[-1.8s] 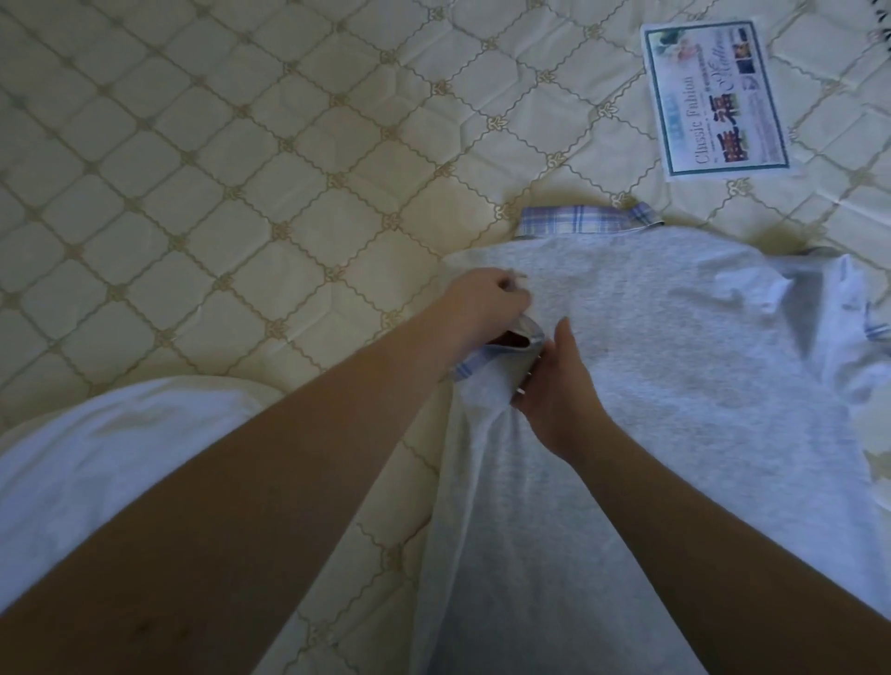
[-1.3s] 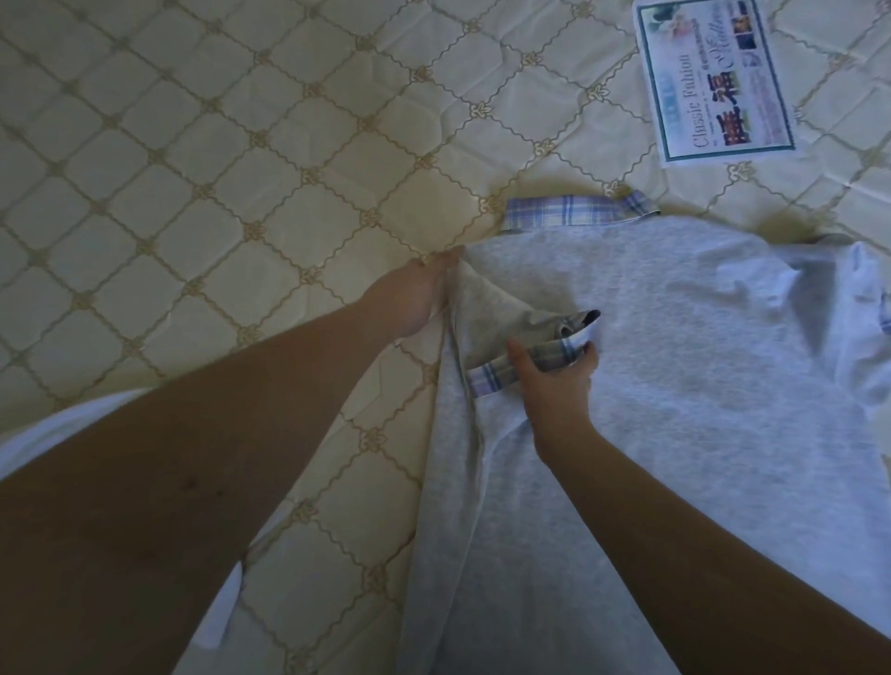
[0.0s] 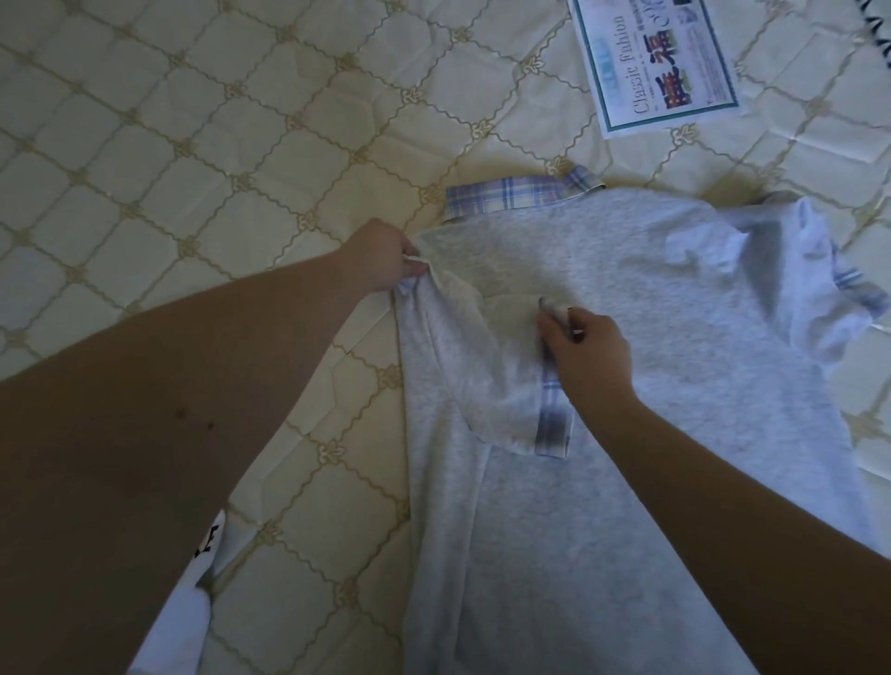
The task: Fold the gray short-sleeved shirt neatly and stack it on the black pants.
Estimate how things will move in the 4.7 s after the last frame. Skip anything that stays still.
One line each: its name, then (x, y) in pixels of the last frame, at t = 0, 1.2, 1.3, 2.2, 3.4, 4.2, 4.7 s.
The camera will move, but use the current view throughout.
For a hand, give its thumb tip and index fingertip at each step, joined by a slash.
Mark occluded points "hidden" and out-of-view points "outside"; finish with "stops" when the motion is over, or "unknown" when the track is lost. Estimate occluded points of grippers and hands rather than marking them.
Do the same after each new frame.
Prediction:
gray short-sleeved shirt with plaid trim: (633, 438) (649, 476) (652, 490) (644, 495) (647, 495) (653, 471) (652, 468)
left hand: (426, 264)/(406, 261) (410, 654)/(422, 641) outside/(426, 655) outside outside (499, 524)/(487, 442) (460, 468)/(423, 426)
right hand: (542, 315)/(563, 352) (419, 588)/(422, 561) (422, 644)/(421, 628) outside outside (566, 398)/(565, 400) (554, 400)/(556, 433)

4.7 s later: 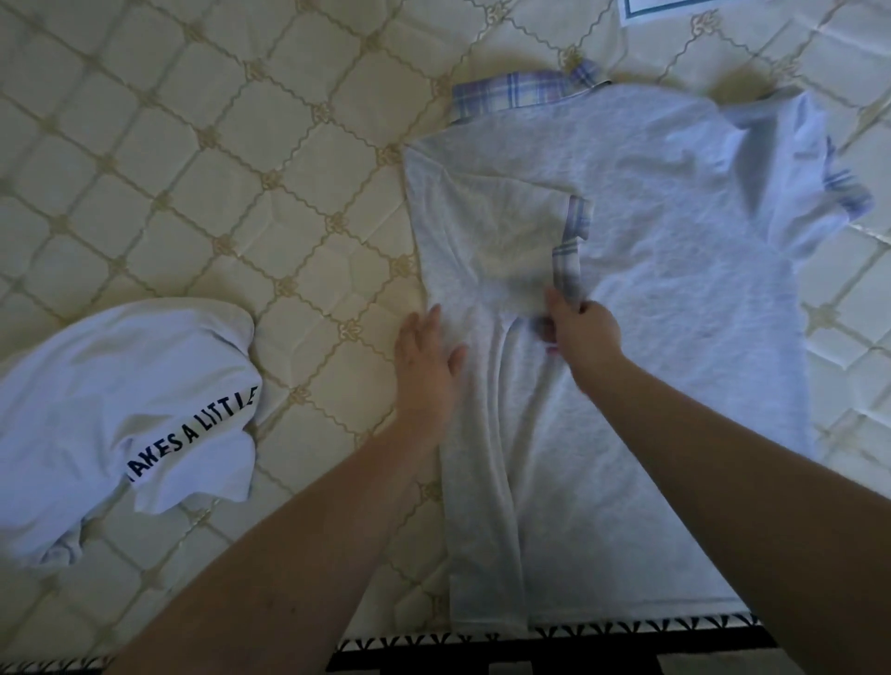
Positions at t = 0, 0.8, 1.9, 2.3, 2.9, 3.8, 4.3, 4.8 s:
gray short-sleeved shirt with plaid trim: (626, 341) (616, 345) (625, 353) (623, 360) (633, 378) (642, 324) (644, 319) (616, 326)
left hand: (462, 343)/(431, 308) (452, 376)/(442, 370) (468, 604)/(461, 596) (455, 574)/(437, 589) (621, 357)/(637, 301) (653, 310)/(680, 230) (674, 253)/(675, 228) (734, 147)/(668, 129)
right hand: (547, 285)/(547, 316) (480, 391)/(496, 397) (514, 601)/(522, 610) (543, 542)/(551, 556) (758, 309)/(774, 298) (881, 197)/(862, 213) (767, 201)/(781, 163) (671, 284)/(653, 233)

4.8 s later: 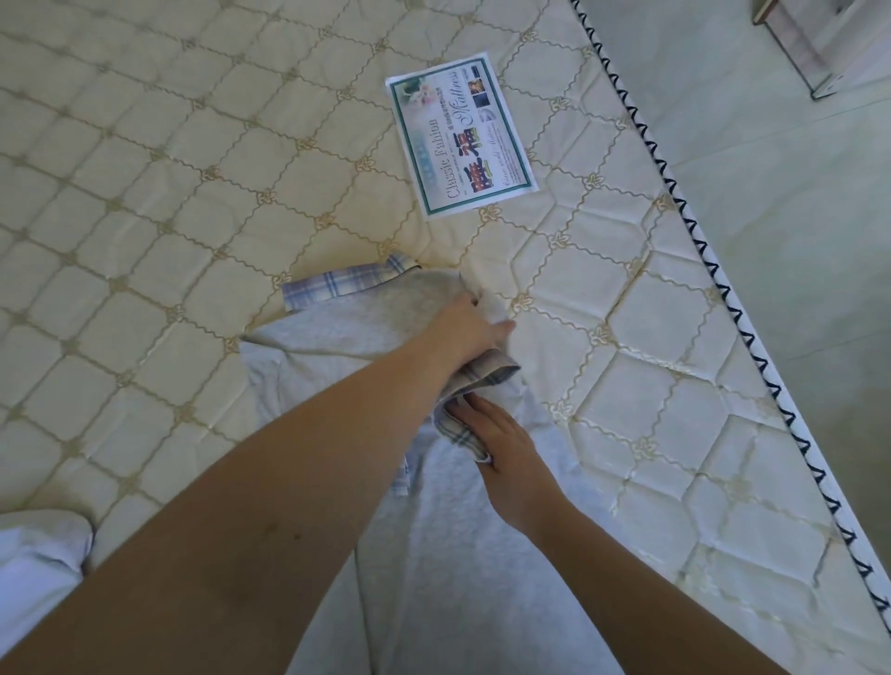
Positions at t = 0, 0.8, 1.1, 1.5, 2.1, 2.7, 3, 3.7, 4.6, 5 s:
gray short-sleeved shirt with plaid trim: (439, 494) (451, 470) (459, 459) (458, 463) (462, 464) (418, 493) (423, 499) (414, 508) (422, 536) (431, 531)
left hand: (512, 316)/(470, 299) (475, 298)/(483, 275) (487, 273)/(496, 258) (487, 281)/(490, 266) (479, 304)/(480, 281) (452, 348)/(445, 353) (416, 332)/(400, 335) (386, 382)/(372, 379) (546, 522)/(545, 526) (587, 575)/(578, 558)
right hand: (480, 446)/(450, 403) (569, 319)/(579, 337) (661, 288)/(657, 292) (610, 332)/(628, 319) (629, 319)/(628, 319) (408, 422)/(395, 382) (464, 502)/(479, 449) (479, 507)/(494, 484) (588, 612)/(596, 610) outside

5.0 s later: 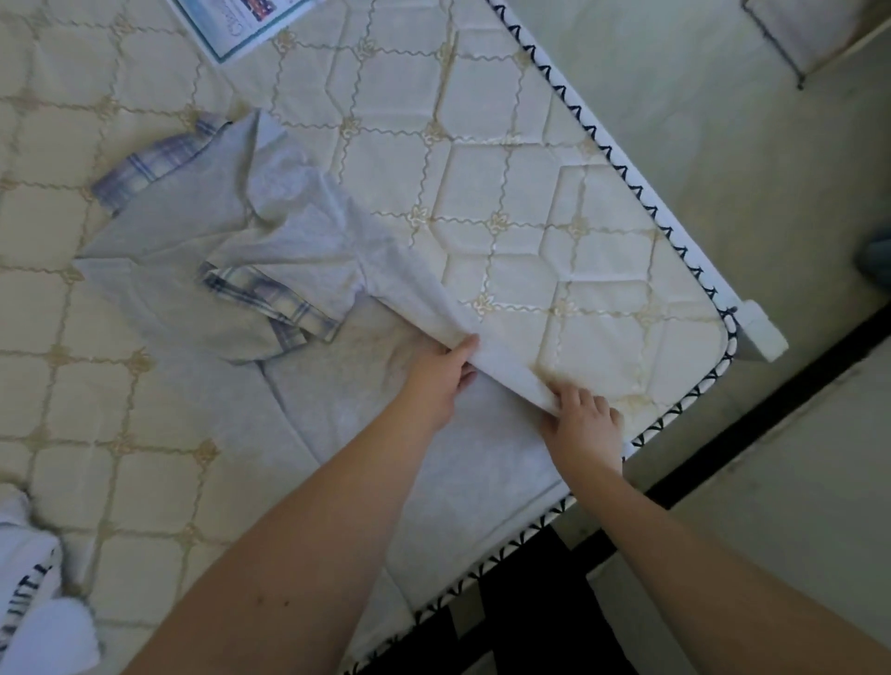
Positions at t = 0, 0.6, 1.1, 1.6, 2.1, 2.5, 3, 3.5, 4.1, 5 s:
gray short-sleeved shirt with plaid trim: (341, 362) (328, 373) (331, 370) (329, 374) (332, 372) (337, 373) (334, 367) (328, 354) (321, 354) (319, 342)
left hand: (475, 337)/(468, 332) (435, 368)/(445, 378) (484, 413)/(486, 415) (440, 388)/(442, 394) (424, 370)/(420, 371) (401, 319)/(408, 322) (389, 332)/(378, 301) (283, 237)/(237, 224) (236, 234)/(216, 220) (295, 122)/(282, 140)
right hand: (547, 416)/(560, 395) (542, 481)/(561, 446) (569, 486)/(570, 468) (564, 479)/(558, 504) (537, 494)/(545, 514) (533, 441)/(550, 433) (488, 362)/(490, 343) (378, 263)/(392, 243) (366, 250)/(386, 239) (383, 249)/(395, 242)

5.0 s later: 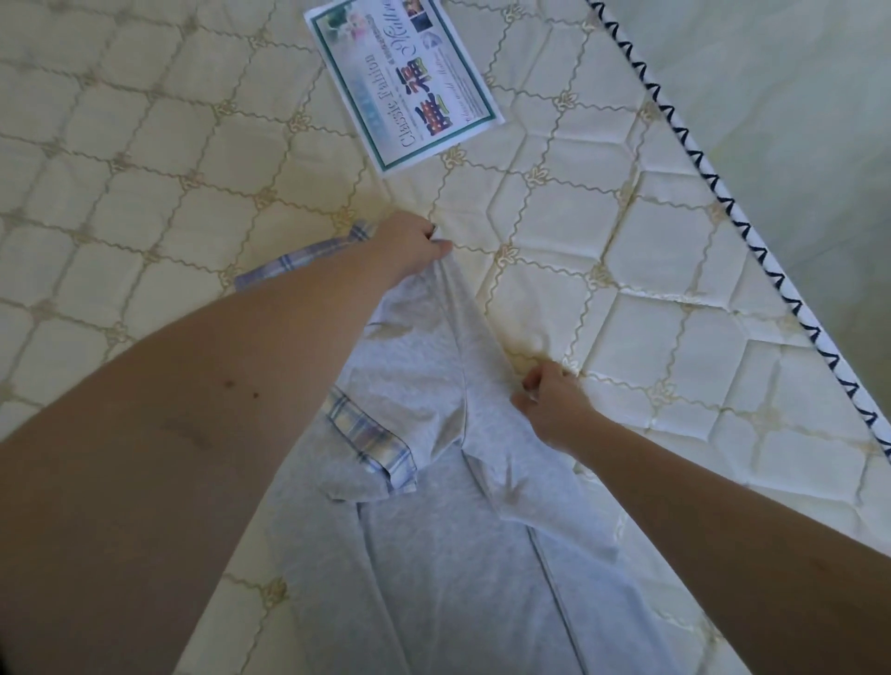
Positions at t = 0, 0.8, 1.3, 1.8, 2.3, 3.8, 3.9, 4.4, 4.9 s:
gray short-sleeved shirt with plaid trim: (425, 487) (439, 499) (441, 505) (431, 503) (431, 502) (442, 529) (449, 525) (442, 505) (441, 504)
left hand: (448, 241)/(428, 253) (482, 349)/(470, 363) (553, 535)/(541, 534) (622, 672)/(619, 673) outside (492, 468)/(493, 482) (492, 452)/(489, 454) (513, 436)/(478, 407) (541, 453)/(530, 449)
right hand: (515, 390)/(528, 382) (527, 390)/(534, 371) (629, 621)/(642, 616) (676, 649)/(675, 669) outside (607, 538)/(615, 509) (592, 517)/(603, 490) (603, 468)/(603, 468) (579, 454)/(582, 452)

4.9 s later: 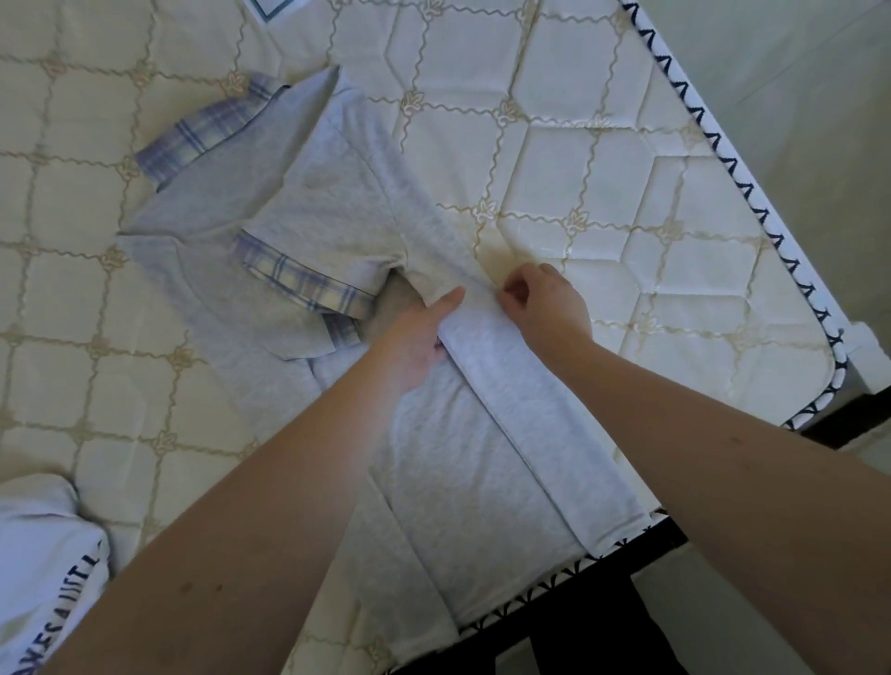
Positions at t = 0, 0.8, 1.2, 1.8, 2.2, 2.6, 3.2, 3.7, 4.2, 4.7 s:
left hand: (465, 292)/(461, 298) (472, 320)/(509, 325) (474, 308)/(486, 320) (402, 254)/(420, 274) (343, 137)/(327, 134) (362, 84)/(339, 72) (369, 136)/(334, 123) (424, 204)/(407, 221) (518, 389)/(511, 377) (523, 501)/(527, 512)
right hand: (502, 290)/(507, 291) (536, 286)/(522, 303) (524, 337)/(531, 328) (484, 278)/(487, 258) (440, 232)/(447, 220) (466, 236)/(455, 223) (450, 252)/(456, 225) (464, 270)/(479, 267) (535, 373)/(554, 371) (611, 514)/(623, 516)

